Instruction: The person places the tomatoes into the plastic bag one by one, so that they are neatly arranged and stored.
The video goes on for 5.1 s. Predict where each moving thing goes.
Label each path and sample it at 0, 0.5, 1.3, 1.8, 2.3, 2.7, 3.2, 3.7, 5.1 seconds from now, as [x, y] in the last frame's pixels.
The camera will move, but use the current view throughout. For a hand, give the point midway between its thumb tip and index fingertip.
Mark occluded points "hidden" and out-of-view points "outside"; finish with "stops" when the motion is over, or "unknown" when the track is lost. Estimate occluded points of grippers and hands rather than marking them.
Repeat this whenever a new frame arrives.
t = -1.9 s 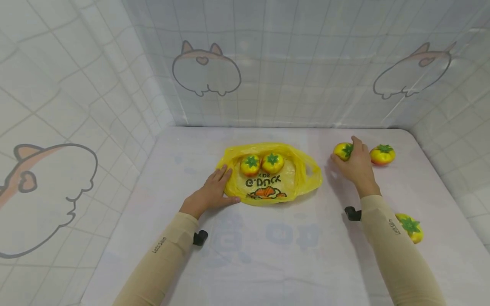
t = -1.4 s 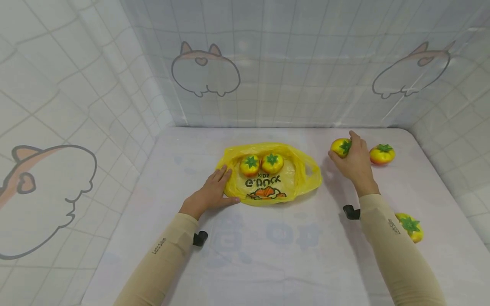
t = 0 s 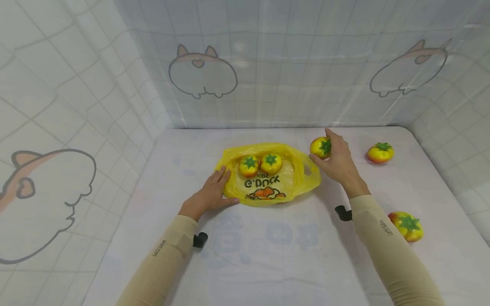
yellow-red tomato: [322, 148] [310, 152] [300, 163] [298, 166] [294, 169] stops
right hand: [314, 142] [300, 149] [289, 160] [287, 163] [282, 166] [282, 167] [280, 168] [284, 167] [299, 164]

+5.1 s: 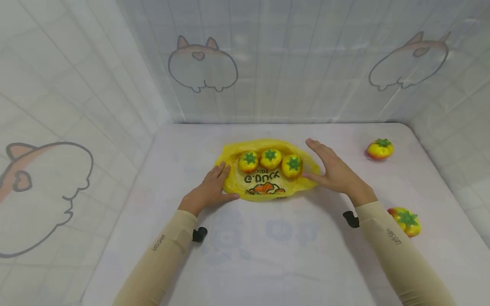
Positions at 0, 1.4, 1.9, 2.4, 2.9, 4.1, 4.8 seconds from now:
right hand: [300, 159] [334, 164] [351, 171] [364, 181] [371, 185] [381, 210] [392, 219]

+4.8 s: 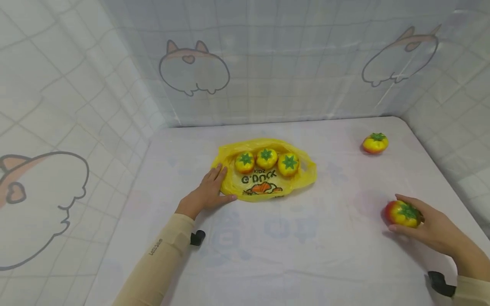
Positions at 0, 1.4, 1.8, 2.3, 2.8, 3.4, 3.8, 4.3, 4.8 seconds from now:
large yellow-red tomato: [403, 215] [388, 194] [380, 186] [373, 178] [356, 172] [336, 166] [320, 164] [308, 163] [292, 163]
right hand: [389, 212] [377, 193] [370, 186] [363, 179] [347, 173] [325, 166] [310, 163] [297, 163] [282, 164]

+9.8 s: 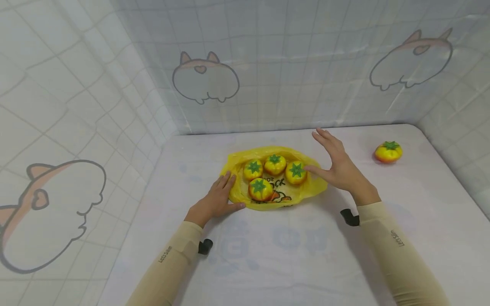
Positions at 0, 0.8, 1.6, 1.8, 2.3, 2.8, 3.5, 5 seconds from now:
right hand: [305, 153] [333, 144] [354, 132] [358, 133] [375, 134] [384, 140] [389, 149] [380, 149]

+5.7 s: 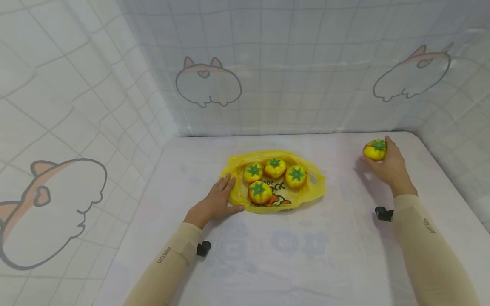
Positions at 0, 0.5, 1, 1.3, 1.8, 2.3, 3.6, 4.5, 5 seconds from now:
yellow-red tomato: [375, 150] [368, 148] [354, 147] [343, 147] [331, 151] [311, 160] [285, 187] [282, 192] [282, 192]
right hand: [372, 146] [364, 143] [348, 142] [337, 144] [323, 148] [302, 159] [275, 189] [271, 193] [271, 193]

